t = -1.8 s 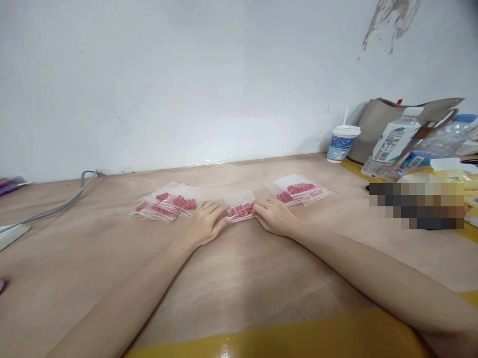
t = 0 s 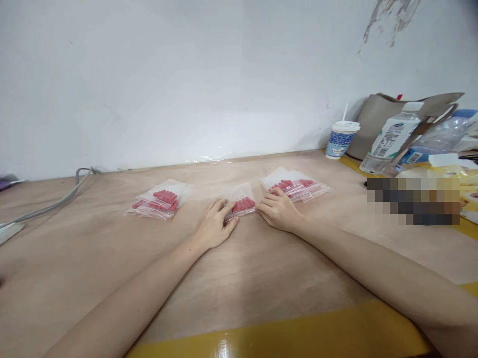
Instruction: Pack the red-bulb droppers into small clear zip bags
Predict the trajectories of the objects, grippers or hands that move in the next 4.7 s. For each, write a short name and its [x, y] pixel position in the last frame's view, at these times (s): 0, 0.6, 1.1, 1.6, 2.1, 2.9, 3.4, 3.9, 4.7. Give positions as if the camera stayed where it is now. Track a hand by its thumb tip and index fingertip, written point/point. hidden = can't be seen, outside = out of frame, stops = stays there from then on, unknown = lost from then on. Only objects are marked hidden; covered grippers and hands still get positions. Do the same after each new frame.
clear zip bag of red-bulb droppers: [242, 202] [240, 201] [241, 200] [241, 198] [241, 201] [240, 203] [271, 187] stops
clear zip bag of red-bulb droppers: [168, 194] [168, 194] [168, 194] [168, 194] [168, 194] [168, 194] [170, 194] [203, 194] [241, 202]
left hand: [237, 217]/[238, 203] [238, 215]/[243, 214] [244, 214]/[249, 212] [250, 212]/[251, 214] [238, 213]/[238, 215] [232, 221]/[231, 217] [179, 194]/[168, 190] [221, 209]/[214, 203] [232, 218]/[235, 204]
right hand: [260, 207]/[260, 211] [257, 207]/[257, 212] [256, 207]/[257, 210] [254, 208]/[256, 211] [256, 207]/[257, 211] [254, 210]/[249, 210] [281, 191]/[279, 191] [265, 202]/[265, 198] [258, 209]/[256, 210]

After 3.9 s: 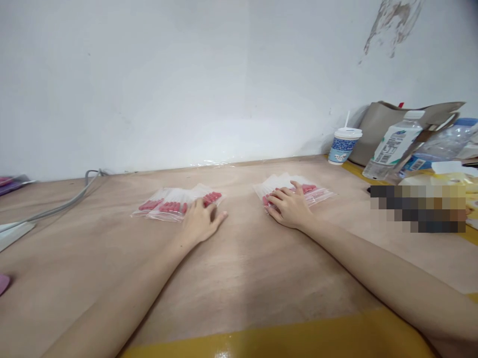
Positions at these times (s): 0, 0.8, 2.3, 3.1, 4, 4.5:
clear zip bag of red-bulb droppers: [208, 197] [245, 205] [241, 204] [241, 206] [251, 200] [263, 200]
clear zip bag of red-bulb droppers: [173, 204] [173, 204] [173, 204] [173, 204] [179, 205] [198, 209]
left hand: [225, 212]/[217, 206] [235, 221]/[238, 207] [250, 215]/[252, 216] [233, 218]/[232, 219] [201, 204]/[198, 197] [210, 210]/[206, 209]
right hand: [268, 206]/[269, 202] [262, 213]/[259, 214] [255, 213]/[256, 214] [258, 211]/[259, 214] [266, 201]/[261, 202] [283, 204]/[281, 201]

